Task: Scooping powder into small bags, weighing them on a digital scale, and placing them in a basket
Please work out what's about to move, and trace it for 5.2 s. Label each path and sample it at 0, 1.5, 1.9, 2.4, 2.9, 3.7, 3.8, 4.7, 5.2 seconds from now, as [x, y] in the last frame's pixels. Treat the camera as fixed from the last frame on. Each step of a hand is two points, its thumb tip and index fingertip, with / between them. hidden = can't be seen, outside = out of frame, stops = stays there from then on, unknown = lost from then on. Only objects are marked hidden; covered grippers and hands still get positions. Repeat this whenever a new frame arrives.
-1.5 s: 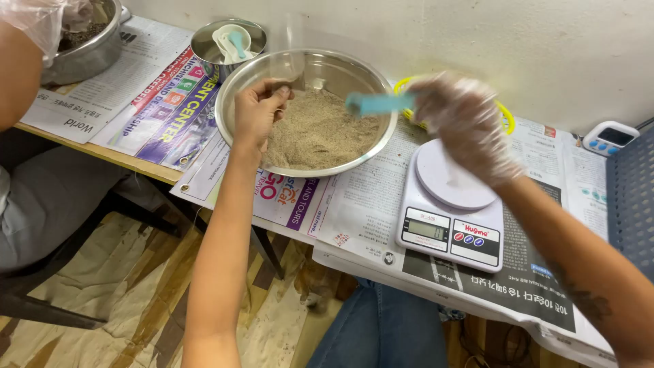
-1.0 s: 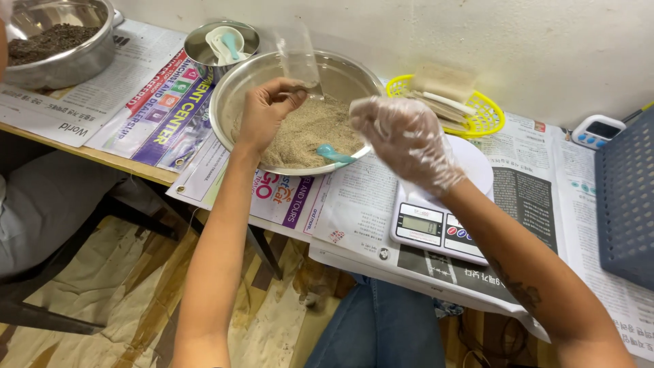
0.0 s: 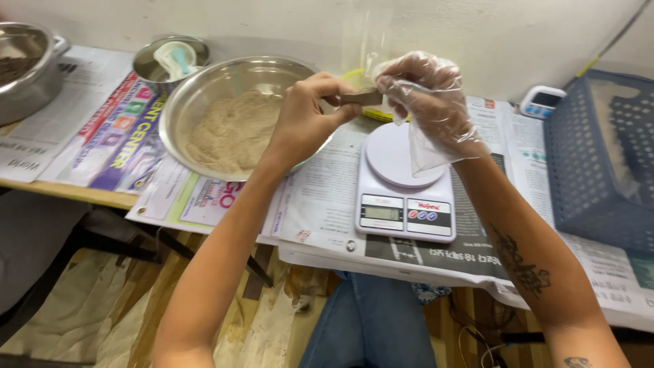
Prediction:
small clear plastic bag: [363, 72] [410, 146] [411, 148] [411, 148] [411, 148] [403, 150] [392, 144] [431, 143] [437, 145]
left hand: [363, 110]/[361, 101] [389, 114]/[388, 115] [391, 118]/[388, 121] [389, 116]/[386, 120] [390, 120]/[386, 120] [398, 148]/[377, 133] [383, 140]/[373, 133] [427, 155]/[417, 149] [426, 158]/[423, 153]
right hand: [380, 83]/[382, 82] [419, 152]/[428, 139] [424, 150]/[427, 144] [443, 125]/[445, 133] [442, 123]/[447, 134] [441, 131]/[444, 139] [440, 131]/[444, 139] [427, 138]/[444, 140] [428, 149]/[439, 143]

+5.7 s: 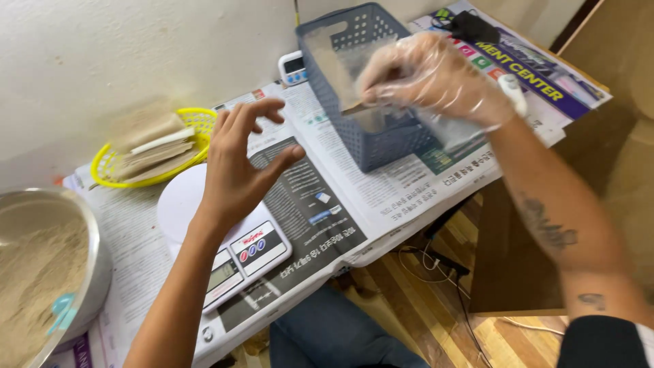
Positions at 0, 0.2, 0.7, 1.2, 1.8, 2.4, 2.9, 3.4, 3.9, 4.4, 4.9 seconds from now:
small clear plastic bag: [358, 84] [398, 81] [399, 96] hidden hidden hidden hidden hidden hidden hidden hidden
row of filled powder bags: [335, 74] [335, 74] [335, 74] [357, 107] [353, 108] [362, 119] [360, 101] [356, 104] [346, 96] [348, 88] [353, 100]
left hand: [304, 148]/[284, 110] [376, 94]/[362, 62] [380, 110]/[366, 101] [360, 51]/[346, 59] [368, 63]/[359, 58] [394, 71]/[376, 66] [394, 29]/[374, 17] [360, 59]/[336, 39] [332, 19]/[314, 15] [339, 23]/[328, 20] [374, 49]/[354, 59]
right hand: [366, 100]/[362, 98] [406, 100]/[410, 102] [410, 99]/[408, 118] [381, 134]/[378, 149] [388, 130]/[392, 141] [401, 115]/[412, 126] [374, 125]/[378, 130] [388, 140]/[377, 143] [378, 152]/[364, 127] [372, 143]/[364, 122] [376, 147]/[372, 118]

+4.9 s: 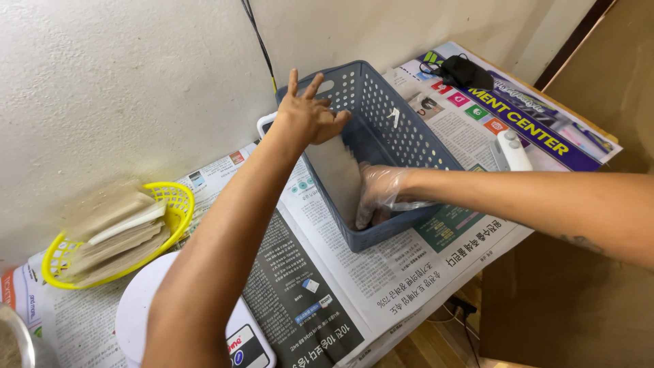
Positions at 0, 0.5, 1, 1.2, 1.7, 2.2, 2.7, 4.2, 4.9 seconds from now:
row of filled powder bags: [333, 169] [337, 176] [327, 162] [324, 161] [318, 153] [339, 176] [327, 161] [342, 180] [323, 166]
left hand: [353, 116]/[333, 120] [353, 134]/[349, 129] [355, 152]/[342, 133] [349, 160]/[331, 138] [350, 153]/[328, 137] [350, 128]/[335, 113] [313, 108]/[289, 110] [348, 127]/[310, 101] [282, 138]/[253, 87]
right hand: [360, 229]/[355, 188] [355, 256]/[366, 194] [340, 261]/[368, 192] [345, 246]/[356, 196] [344, 240]/[358, 203] [352, 209]/[369, 178] [342, 206]/[349, 188] [354, 227]/[352, 205] [367, 206]/[358, 134]

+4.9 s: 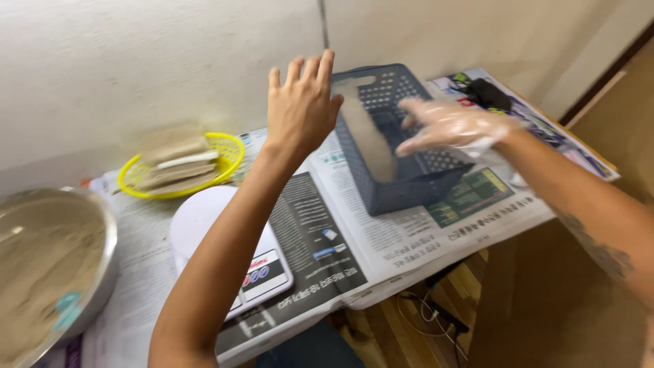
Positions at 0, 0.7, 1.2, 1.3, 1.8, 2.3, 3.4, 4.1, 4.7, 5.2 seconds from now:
small clear plastic bag: hidden hidden hidden hidden [195, 141] [204, 178] [191, 208] [192, 223] stops
left hand: [338, 101]/[327, 56] [173, 172]/[180, 178] [185, 156]/[191, 151] [186, 147]/[193, 149] [181, 145]/[186, 149] [203, 188]/[184, 194] [191, 211]/[186, 214] [193, 220]/[192, 217] [199, 222]/[192, 206] [197, 222]/[186, 218]
right hand: [398, 152]/[398, 106] [211, 219]/[203, 216] [209, 228]/[203, 229] [210, 226]/[206, 227] [217, 220]/[213, 220] [228, 176]/[223, 171] [190, 215]/[203, 212] [178, 245]/[175, 229] [186, 234]/[173, 221] [185, 236]/[185, 217]

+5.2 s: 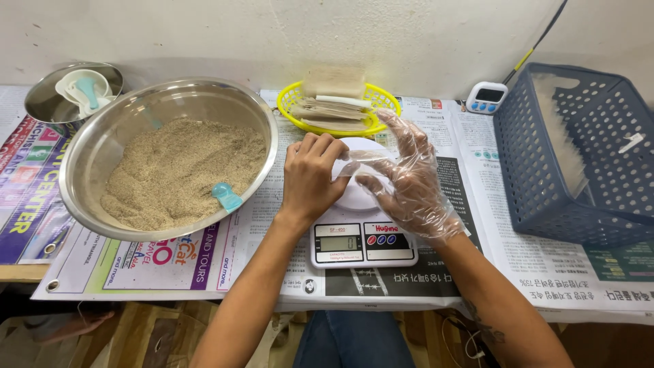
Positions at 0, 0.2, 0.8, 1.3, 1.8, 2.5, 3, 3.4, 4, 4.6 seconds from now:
light blue plastic scoop: [227, 196] [227, 196] [227, 196] [227, 196] [227, 196] [206, 189] [197, 133] [211, 154] [209, 109] [185, 85]
small clear plastic bag: [354, 166] [352, 170] [353, 171] [355, 167] [390, 199] [130, 132] [130, 130] [140, 134] [145, 138] [128, 140]
left hand: [349, 165]/[345, 158] [346, 167]/[348, 156] [350, 156]/[338, 159] [354, 155]/[342, 154] [390, 180]/[382, 180] [120, 126]/[109, 134] [122, 136]/[103, 141] [128, 145]/[112, 144] [130, 148]/[116, 144] [119, 163]/[113, 150]
right hand: [359, 175]/[358, 156] [352, 178]/[339, 160] [361, 181]/[356, 170] [382, 177]/[368, 169] [436, 134]/[424, 116] [216, 187]/[199, 183] [195, 109]/[175, 110] [207, 128]/[192, 135] [224, 88]/[215, 91] [178, 56]/[162, 65]

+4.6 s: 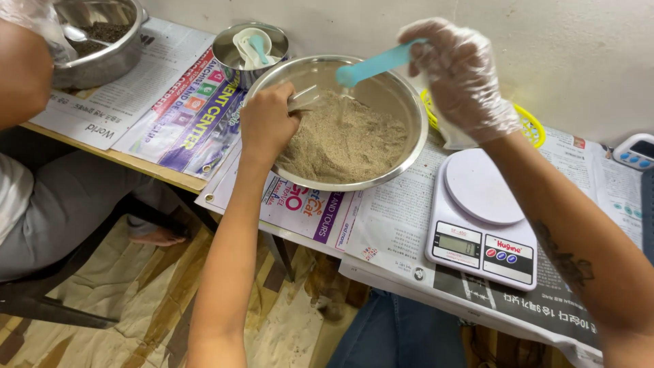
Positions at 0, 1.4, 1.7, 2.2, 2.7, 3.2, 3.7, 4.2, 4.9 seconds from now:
light blue plastic scoop: [378, 64] [311, 102] [364, 68] [359, 171] stops
small clear plastic bag: [305, 98] [301, 107] [302, 95] [361, 85] [537, 128] [513, 169] [506, 167] [517, 162] [515, 156]
left hand: [290, 115]/[291, 104] [304, 115]/[300, 113] [320, 116]/[307, 116] [380, 72]/[392, 84] [566, 145]/[553, 99] [507, 183]/[509, 159] [511, 167]/[510, 169] [513, 178]/[510, 165] [507, 171]/[501, 168]
right hand: [414, 39]/[399, 44] [349, 89]/[332, 65] [415, 60]/[399, 52] [417, 144]/[434, 150] [513, 151]/[520, 143] [514, 173]/[513, 169] [513, 170]/[517, 155] [523, 164]/[528, 160] [518, 164]/[524, 157]

